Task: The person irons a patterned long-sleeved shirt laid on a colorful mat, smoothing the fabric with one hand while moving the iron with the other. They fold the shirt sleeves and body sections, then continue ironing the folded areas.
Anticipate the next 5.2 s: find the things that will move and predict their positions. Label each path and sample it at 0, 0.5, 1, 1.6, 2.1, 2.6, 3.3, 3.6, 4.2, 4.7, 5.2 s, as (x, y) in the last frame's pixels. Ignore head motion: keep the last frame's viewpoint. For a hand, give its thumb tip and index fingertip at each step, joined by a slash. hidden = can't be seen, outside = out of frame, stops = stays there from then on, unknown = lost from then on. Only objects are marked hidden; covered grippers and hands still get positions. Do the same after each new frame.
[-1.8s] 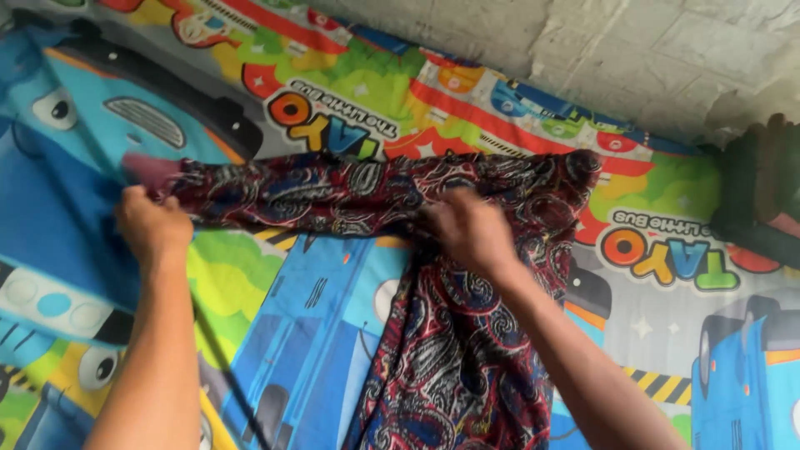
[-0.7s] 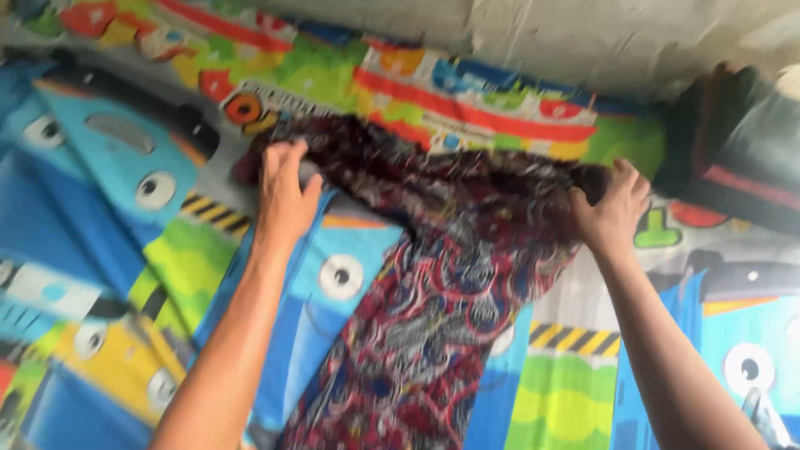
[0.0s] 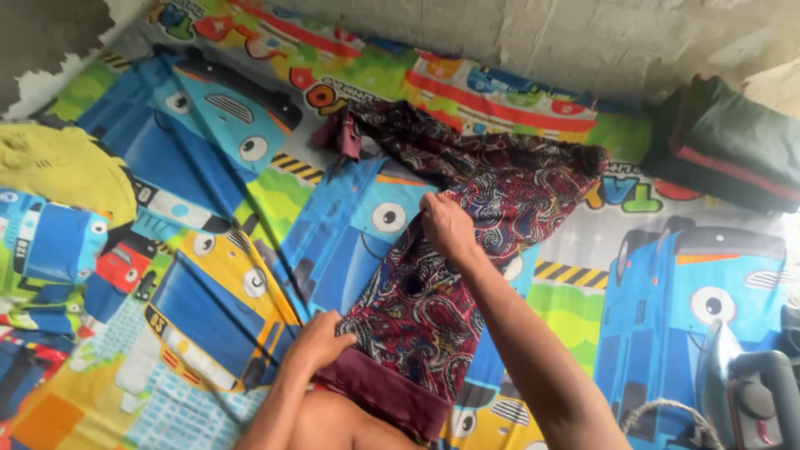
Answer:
maroon paisley long-sleeved shirt: (475, 222) (464, 233) (458, 225) (429, 218) (461, 231) (504, 283) (518, 281) (532, 270) (525, 284) (510, 288) (511, 286)
left hand: (355, 336)/(339, 323) (349, 308)/(335, 291) (308, 272)/(288, 247) (262, 260)/(231, 281) (284, 229)/(260, 226) (306, 272)/(286, 265) (406, 171)/(406, 152) (455, 87)/(439, 55) (320, 235)/(300, 239) (313, 256)/(300, 258) (297, 288)/(289, 293)
right hand: (428, 216)/(425, 211) (431, 322)/(424, 291) (419, 302)/(437, 288) (557, 191)/(590, 201) (601, 210)/(615, 216) (663, 320)/(662, 307) (577, 204)/(579, 199) (589, 194)/(588, 196) (633, 231)/(639, 241) (512, 242)/(517, 239) (450, 352)/(445, 316)

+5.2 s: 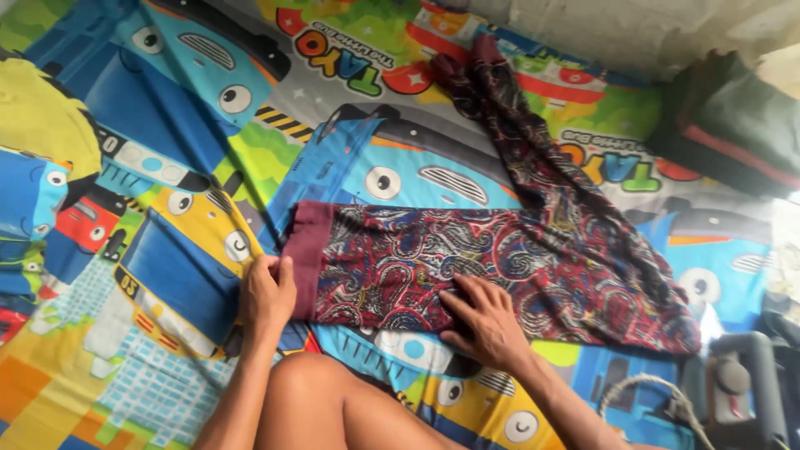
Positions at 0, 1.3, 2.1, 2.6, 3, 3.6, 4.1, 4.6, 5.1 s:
maroon paisley long-sleeved shirt: (512, 265) (520, 257) (516, 263) (537, 241) (554, 247) (587, 275) (591, 275) (581, 242) (539, 246)
left hand: (289, 259)/(280, 264) (350, 209)/(330, 212) (387, 162)/(380, 149) (504, 81)/(481, 80) (593, 23)/(582, 15) (663, 158)/(623, 157) (650, 84)/(636, 78) outside (527, 112)/(513, 113)
right hand: (446, 329)/(443, 293) (539, 208)/(536, 204) (599, 181)/(608, 176) (588, 194)/(596, 189) (605, 183)/(618, 173) (642, 206)/(657, 182) (778, 201)/(787, 195) (765, 184)/(775, 155) (636, 154)/(651, 140)

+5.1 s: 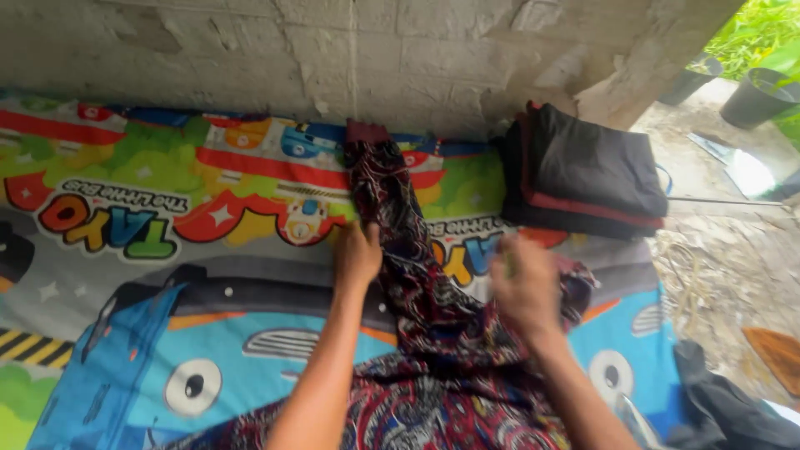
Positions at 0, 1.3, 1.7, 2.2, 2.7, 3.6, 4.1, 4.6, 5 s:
maroon paisley long-sleeved shirt: (425, 394) (432, 319) (429, 319) (430, 299) (429, 307) (429, 323) (431, 319) (429, 306) (428, 315)
left hand: (368, 221)/(358, 220) (319, 137)/(313, 133) (322, 168)/(306, 160) (318, 96)/(310, 98) (304, 106)/(287, 115) (311, 148)/(291, 147) (279, 140)/(262, 146) (297, 131)/(252, 140) (315, 163)/(304, 159)
right hand: (493, 253)/(502, 233) (429, 215)/(425, 211) (418, 223)/(420, 220) (428, 218)/(424, 215) (405, 228)/(410, 231) (408, 228)/(411, 231) (415, 225)/(414, 225) (418, 217)/(409, 224) (414, 218)/(412, 232)

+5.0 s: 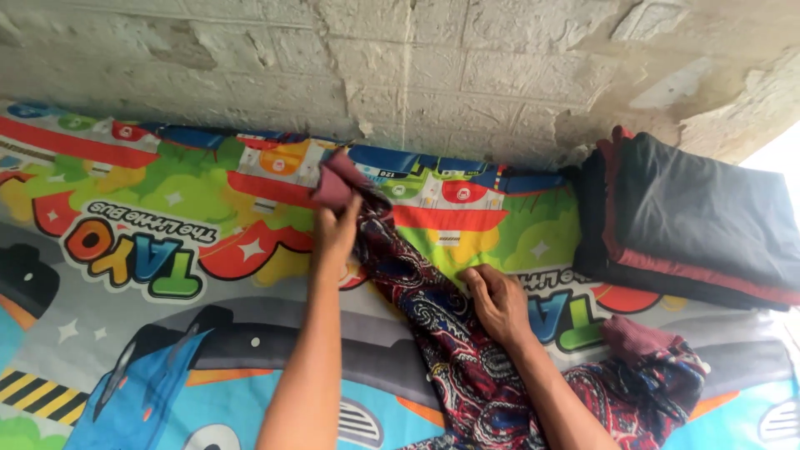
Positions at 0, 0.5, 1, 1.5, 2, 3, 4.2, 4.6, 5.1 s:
maroon paisley long-sleeved shirt: (485, 400) (456, 362) (463, 371) (467, 369) outside outside outside (439, 352) (432, 331)
left hand: (352, 196)/(339, 189) (354, 193)/(345, 208) (361, 198)/(353, 204) (358, 171)/(341, 178) (402, 414)/(381, 372) outside (354, 92)/(349, 90) (335, 176)/(309, 168) (346, 190)/(339, 194)
right hand: (468, 269)/(463, 282) (395, 187)/(397, 187) (403, 206)/(410, 203) (427, 197)/(432, 193) (475, 237)/(486, 202) outside (441, 300)/(464, 269) (438, 274)/(455, 257) (393, 152)/(395, 153)

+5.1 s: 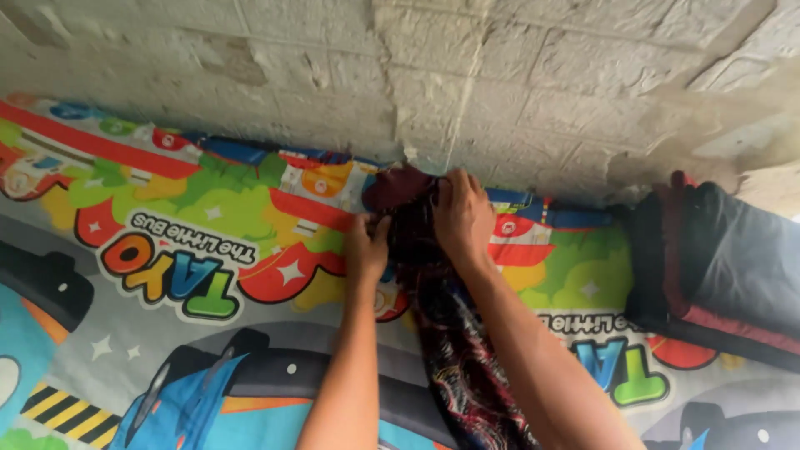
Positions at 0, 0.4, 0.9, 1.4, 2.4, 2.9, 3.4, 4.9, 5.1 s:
maroon paisley long-sleeved shirt: (469, 375) outside outside outside outside outside outside outside outside
left hand: (385, 218)/(375, 220) (392, 221)/(369, 220) outside outside outside outside outside outside outside
right hand: (440, 187)/(442, 188) (507, 302)/(511, 274) outside outside outside outside outside outside outside

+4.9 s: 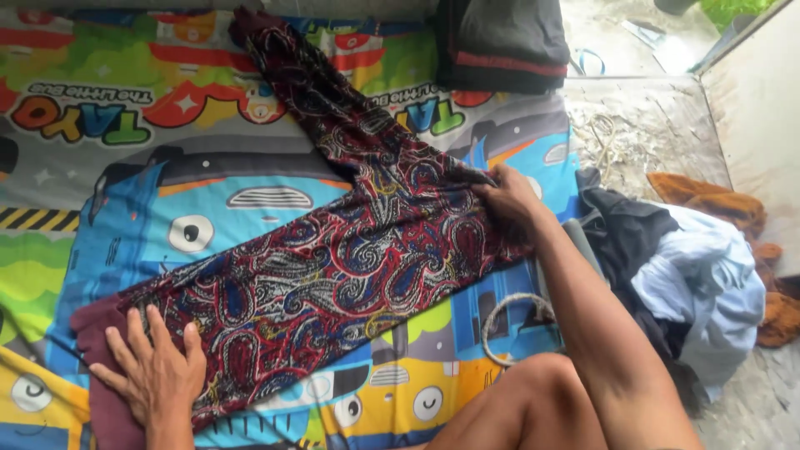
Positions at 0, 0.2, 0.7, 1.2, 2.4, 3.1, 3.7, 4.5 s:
gray corded clothes iron: (575, 256) (575, 256) (575, 256) (575, 256) (566, 279) (413, 275) (375, 248) (378, 263)
left hand: (193, 330)/(150, 309) (192, 332)/(150, 311) (185, 289)/(142, 266) (182, 287)/(133, 265) (248, 327)/(211, 304) (320, 265)/(292, 235) (338, 200)/(315, 202) (332, 254)/(313, 222)
right hand: (476, 190)/(489, 188) (478, 190)/(497, 186) (436, 145)/(448, 165) (434, 164)/(443, 161) (540, 241)/(570, 216) (389, 234)/(414, 242) (344, 214)/(370, 225) (345, 226)/(374, 234)

